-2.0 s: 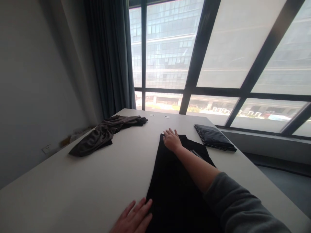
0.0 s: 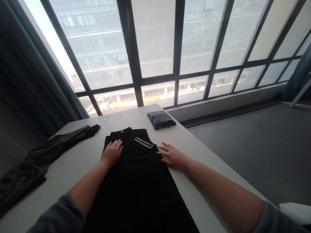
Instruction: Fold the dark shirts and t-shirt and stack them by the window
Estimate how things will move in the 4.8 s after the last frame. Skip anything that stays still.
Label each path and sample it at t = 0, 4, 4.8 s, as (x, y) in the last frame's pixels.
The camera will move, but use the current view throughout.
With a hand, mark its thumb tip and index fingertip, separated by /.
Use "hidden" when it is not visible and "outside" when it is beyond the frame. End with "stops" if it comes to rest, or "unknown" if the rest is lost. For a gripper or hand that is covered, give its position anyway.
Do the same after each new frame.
black polo shirt: (136, 178) (113, 192) (108, 219)
left hand: (122, 148)/(122, 143) outside outside
right hand: (161, 160)/(156, 153) outside/(114, 221) outside

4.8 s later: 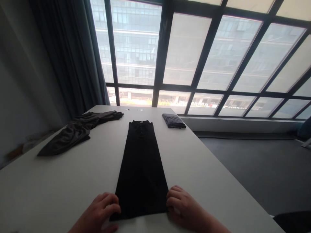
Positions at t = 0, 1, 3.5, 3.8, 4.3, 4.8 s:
left hand: (111, 224)/(119, 215) (133, 213)/(138, 215) unknown
right hand: (171, 207)/(169, 210) (152, 212)/(144, 206) (163, 213)/(154, 205) (154, 215)/(149, 205) (148, 210)/(145, 208) (150, 217)/(149, 218)

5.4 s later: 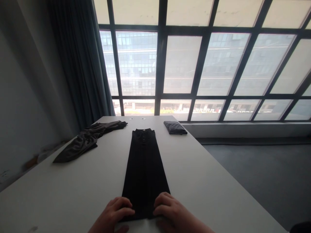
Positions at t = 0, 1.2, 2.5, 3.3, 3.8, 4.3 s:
black polo shirt: (145, 168) (145, 169) (145, 153) (144, 151) (144, 156) (145, 167)
left hand: (122, 224)/(134, 215) (116, 213)/(126, 208) (131, 159)/(132, 158) (145, 173)/(147, 161) (146, 180)/(149, 167) (141, 194)/(147, 182)
right hand: (163, 223)/(154, 219) (173, 211)/(164, 210) (161, 158)/(156, 157) (148, 169)/(146, 159) (148, 176)/(146, 164) (152, 193)/(148, 180)

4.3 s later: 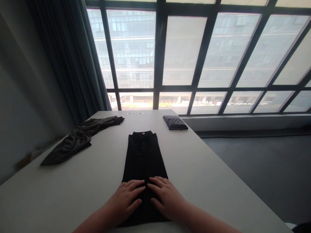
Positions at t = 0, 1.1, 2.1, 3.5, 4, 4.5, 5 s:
black polo shirt: (144, 170) (144, 164) (144, 163) (144, 167) (144, 169) (144, 173) (145, 173)
left hand: (140, 200)/(146, 185) (134, 135)/(134, 131) (138, 131)/(135, 131) (131, 145)/(135, 144) (134, 148)/(138, 144) (137, 151)/(141, 144) (139, 152)/(144, 146)
right hand: (152, 199)/(147, 184) (154, 135)/(152, 133) (153, 132)/(152, 130) (159, 145)/(153, 146) (153, 149)/(147, 143) (151, 151)/(146, 144) (150, 153)/(144, 145)

